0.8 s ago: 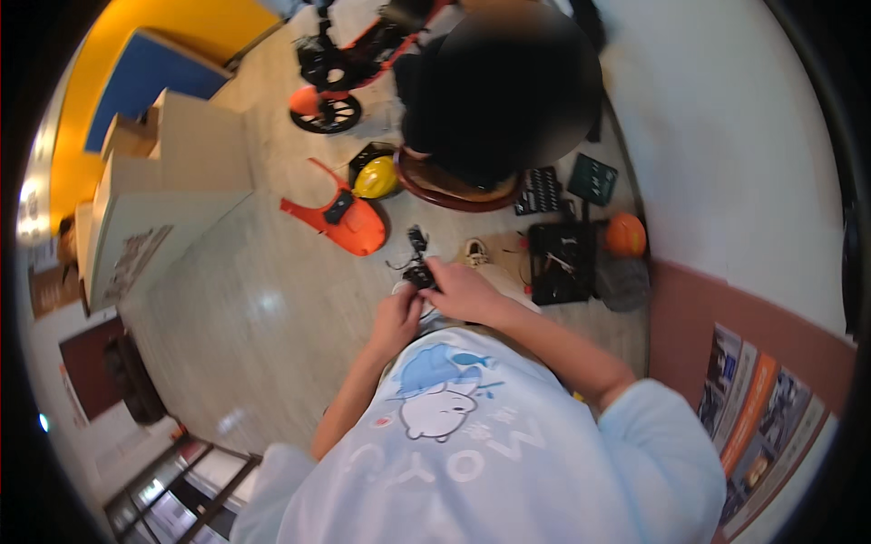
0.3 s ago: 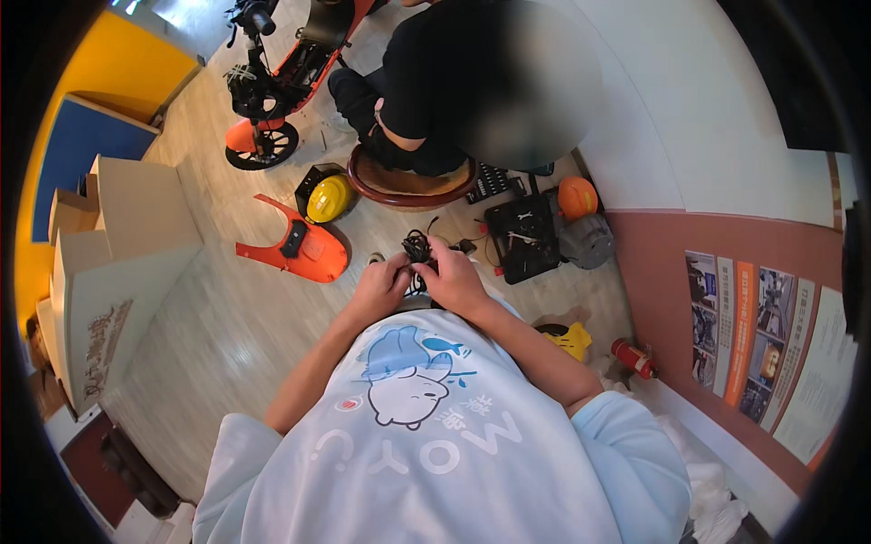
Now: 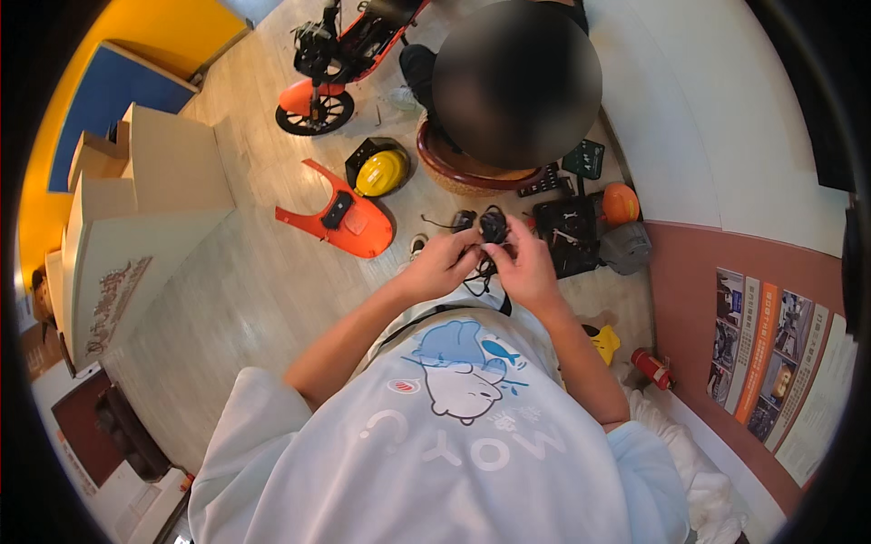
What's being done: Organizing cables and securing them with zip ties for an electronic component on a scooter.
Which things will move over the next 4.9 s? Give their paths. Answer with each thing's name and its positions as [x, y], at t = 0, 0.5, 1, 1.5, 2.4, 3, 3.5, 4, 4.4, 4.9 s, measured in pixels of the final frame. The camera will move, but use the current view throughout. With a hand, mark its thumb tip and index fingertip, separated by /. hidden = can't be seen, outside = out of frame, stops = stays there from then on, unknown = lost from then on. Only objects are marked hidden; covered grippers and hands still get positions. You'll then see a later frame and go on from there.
black cable bundle with zip tie and component: [490, 239] [456, 267] [491, 295] [515, 317] [342, 369] [232, 352] [165, 262] [153, 198] [172, 250] [236, 356]
left hand: [476, 252]/[477, 251] [431, 278]/[443, 276] [472, 313]/[476, 305] [494, 337]/[494, 330] [338, 382]/[344, 379] [228, 360]/[236, 361] [161, 270]/[166, 269] [148, 200]/[150, 203] [166, 249]/[165, 251] [229, 352]/[228, 350]
right hand: [487, 246]/[494, 222] [452, 270]/[458, 235] [487, 308]/[501, 251] [502, 327]/[506, 273] [347, 372]/[339, 351] [234, 355]/[235, 352] [165, 264]/[167, 263] [149, 200]/[158, 196] [169, 250]/[178, 247] [232, 357]/[238, 352]

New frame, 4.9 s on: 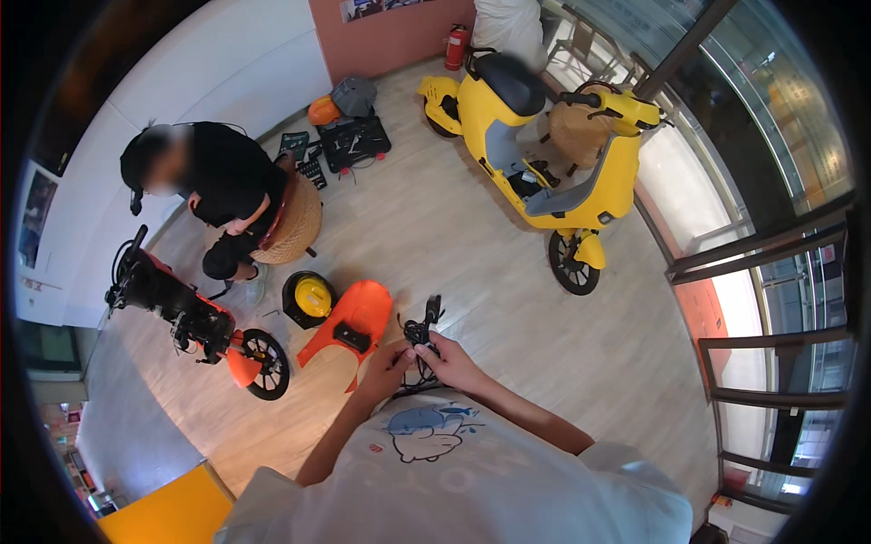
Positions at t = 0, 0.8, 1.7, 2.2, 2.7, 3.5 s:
black cable bundle with zip tie and component: [418, 344] [454, 131] [405, 46] [399, 26] outside [362, 3]
left hand: [411, 350]/[413, 358] [445, 135]/[447, 140] [401, 47]/[403, 51] [394, 26]/[396, 29] outside [358, 9]/[358, 11]
right hand: [416, 347]/[418, 347] [449, 131]/[451, 137] [407, 50]/[405, 46] [400, 28]/[398, 26] outside [364, 1]/[361, 5]

